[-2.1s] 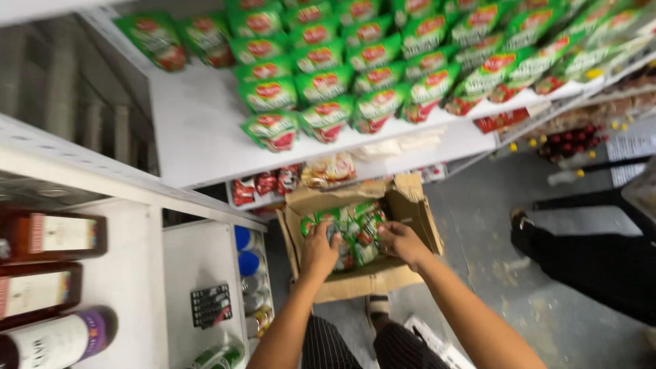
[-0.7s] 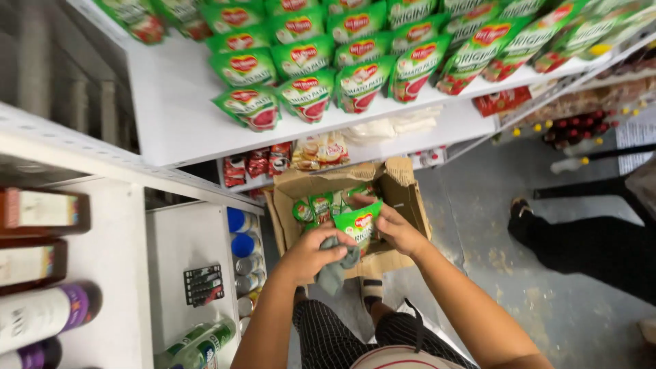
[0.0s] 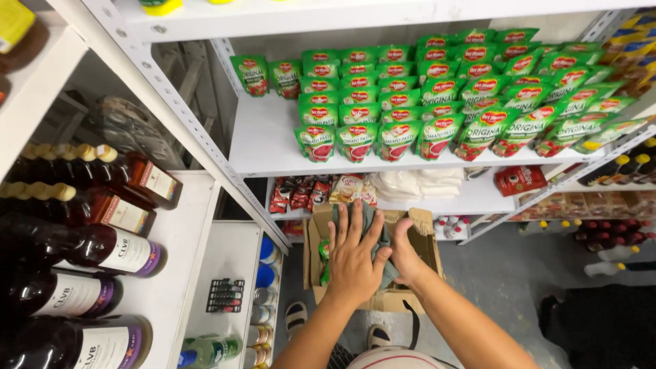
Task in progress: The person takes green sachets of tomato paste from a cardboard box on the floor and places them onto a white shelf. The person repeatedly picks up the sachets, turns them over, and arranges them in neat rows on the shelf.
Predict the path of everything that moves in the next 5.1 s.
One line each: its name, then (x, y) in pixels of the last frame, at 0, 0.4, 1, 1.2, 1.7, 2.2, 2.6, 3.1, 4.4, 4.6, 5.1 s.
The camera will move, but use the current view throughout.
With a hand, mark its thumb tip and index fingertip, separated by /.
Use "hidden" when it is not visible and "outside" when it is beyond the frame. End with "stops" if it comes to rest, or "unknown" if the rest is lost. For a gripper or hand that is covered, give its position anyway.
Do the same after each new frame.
grey wiping cloth: (377, 246) (351, 226) (353, 239) (351, 286) (326, 269) (334, 258) (377, 264) (318, 231) (321, 274) (335, 259) (286, 260)
green Del Monte tomato sachet: (367, 248) (354, 252) (351, 226) (352, 232) (346, 228) (361, 248) (359, 255) (355, 264) (363, 224) (347, 230) (313, 227)
left hand: (392, 248)/(382, 212) (340, 193)/(338, 192) (369, 257)/(350, 222) (346, 271)/(329, 240) (333, 255)/(317, 243) (357, 276)/(335, 236) (381, 251)/(365, 209) (303, 218)/(298, 197) (329, 260)/(314, 244) (363, 265)/(337, 223) (303, 232)/(301, 220)
right hand: (411, 216)/(361, 210) (371, 217)/(345, 224) (377, 206)/(350, 192) (382, 203)/(355, 187) (376, 210)/(370, 200) (401, 208)/(352, 198) (413, 229)/(351, 209) (382, 220)/(344, 203) (406, 203)/(383, 165) (374, 221)/(367, 169) (338, 197)/(341, 195)

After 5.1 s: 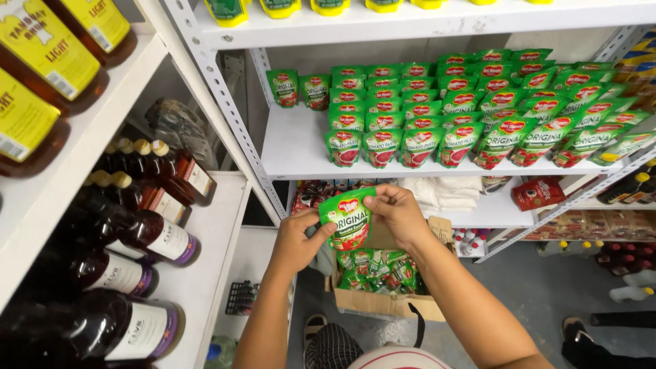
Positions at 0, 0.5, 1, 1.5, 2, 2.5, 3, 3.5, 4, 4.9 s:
grey wiping cloth: (320, 251) (306, 198) (300, 135) (320, 114) (324, 113) (316, 118) (328, 213) hidden hidden (411, 232)
green Del Monte tomato sachet: (347, 219) (306, 161) (287, 96) (312, 88) stops
left hand: (336, 225)/(334, 215) (298, 166)/(297, 172) (283, 113)/(286, 116) (305, 92)/(302, 94) (309, 92)/(307, 95) (310, 101)/(300, 92) (334, 207)/(332, 202) (395, 277)/(400, 278) (397, 276)/(396, 276) (406, 235)/(402, 208)
right hand: (366, 197)/(369, 196) (337, 161)/(338, 158) (342, 163)/(338, 164) (351, 164)/(347, 165) (350, 167)/(346, 169) (357, 174)/(352, 175) (401, 221)/(398, 224) (421, 248)/(421, 248) (427, 250)/(426, 250) (418, 215)/(396, 205)

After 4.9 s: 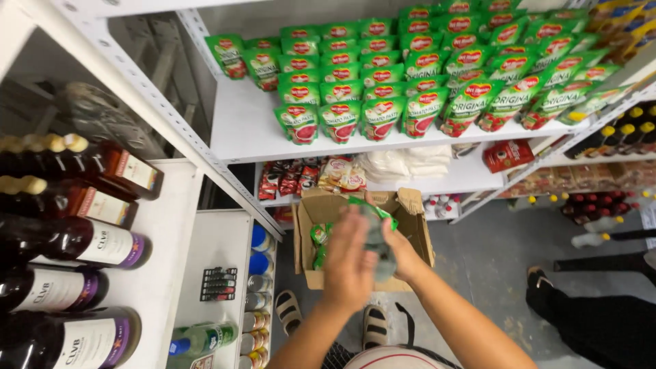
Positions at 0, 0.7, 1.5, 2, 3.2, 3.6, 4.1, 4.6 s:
grey wiping cloth: (375, 244) (349, 233) (323, 263) (297, 248) (323, 225) (302, 214) (316, 263) (307, 266)
green Del Monte tomato sachet: (373, 217) (358, 260) (336, 221) (314, 214) (338, 238) (335, 232) (342, 211) (335, 215)
left hand: (371, 248)/(364, 217) (378, 249)/(350, 203) (326, 253)/(309, 229) (306, 240)/(288, 234) (310, 206)/(299, 176) (298, 219)/(294, 194) (329, 249)/(317, 241) (332, 256)/(302, 234)
right hand: (386, 215)/(362, 202) (381, 226)/(338, 222) (364, 190)/(328, 180) (359, 195)/(329, 192) (360, 207)/(329, 193) (369, 198)/(334, 191) (370, 193)/(343, 190) (375, 191)/(333, 188)

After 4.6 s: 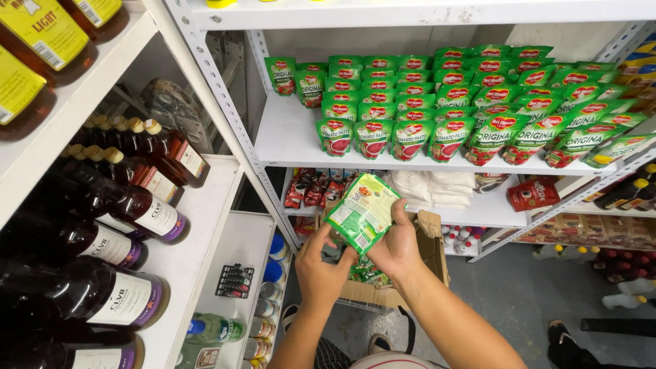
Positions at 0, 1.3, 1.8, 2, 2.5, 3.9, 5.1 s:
grey wiping cloth: (332, 251) (305, 249) (302, 235) (300, 218) (282, 148) hidden (314, 187)
green Del Monte tomato sachet: (363, 212) (339, 229) (333, 211) (323, 198) (291, 140) (279, 83) (281, 98)
left hand: (356, 246)/(332, 223) (312, 215)/(307, 224) (309, 202)/(307, 200) (303, 187)/(301, 183) (271, 122)/(273, 123) (286, 101)/(268, 91) (309, 176)/(304, 169)
right hand: (402, 197)/(364, 189) (359, 210)/(361, 215) (356, 195)/(353, 198) (345, 181)/(343, 184) (298, 152)/(300, 140) (298, 111)/(308, 101) (342, 227)/(340, 226)

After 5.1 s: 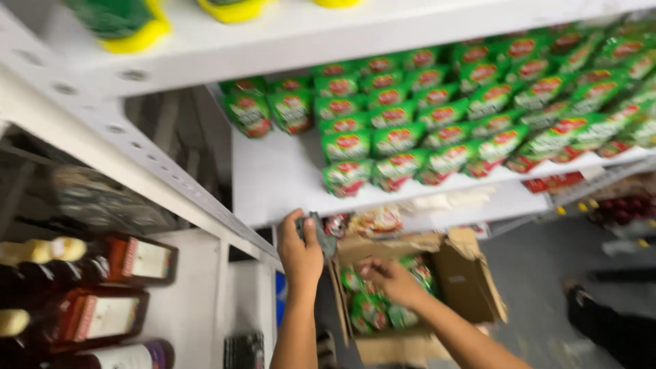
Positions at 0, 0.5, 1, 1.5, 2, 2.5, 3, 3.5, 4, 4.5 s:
grey wiping cloth: (319, 235) (392, 301) hidden hidden hidden hidden (374, 366) outside (348, 344) (372, 310)
green Del Monte tomato sachet: hidden hidden hidden hidden hidden (432, 335) (401, 334) (413, 349) (398, 340) (400, 338)
left hand: (309, 221)/(299, 212) (399, 288)/(395, 282) (385, 297)/(385, 292) (380, 301)/(382, 294) (383, 289)/(382, 289) (425, 321)/(429, 314) (381, 330)/(372, 322) (387, 340)/(379, 342) (347, 319)/(344, 308) (371, 301)/(357, 271)
right hand: (364, 272)/(358, 268) (432, 282)/(433, 279) (431, 278)/(430, 274) (425, 285)/(423, 283) (428, 281)/(424, 279) (423, 334)/(412, 318) (407, 343)/(387, 307) (427, 313)/(386, 314) (424, 299)/(380, 291) (426, 304)/(382, 288)

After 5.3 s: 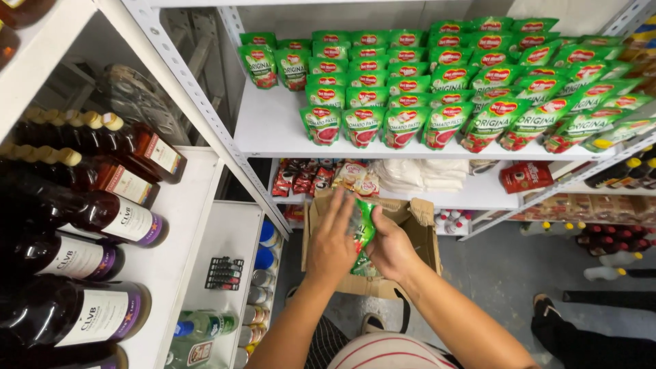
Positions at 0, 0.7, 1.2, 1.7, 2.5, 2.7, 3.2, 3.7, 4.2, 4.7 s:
grey wiping cloth: (354, 218) (369, 250) (315, 235) (363, 260) (360, 223) (313, 201) (366, 237) (381, 242) (329, 252) (330, 241)
green Del Monte tomato sachet: (363, 236) (351, 216) (356, 226) (363, 217) (366, 242) (365, 238) (376, 211) (369, 208) (391, 200) (353, 202)
left hand: (351, 229)/(355, 194) (356, 251)/(369, 225) (319, 241)/(327, 231) (361, 263)/(363, 246) (351, 235)/(363, 200) (316, 216)/(313, 185) (364, 258)/(375, 228) (377, 256)/(387, 240) (326, 255)/(326, 238) (339, 232)/(335, 224)
right hand: (378, 202)/(354, 200) (386, 202)/(360, 190) (392, 197)/(360, 196) (376, 203)/(355, 203) (382, 218)/(355, 203) (392, 211)/(354, 192) (409, 186)/(377, 163) (402, 188)/(369, 173) (433, 187)/(406, 155) (382, 202)/(397, 159)

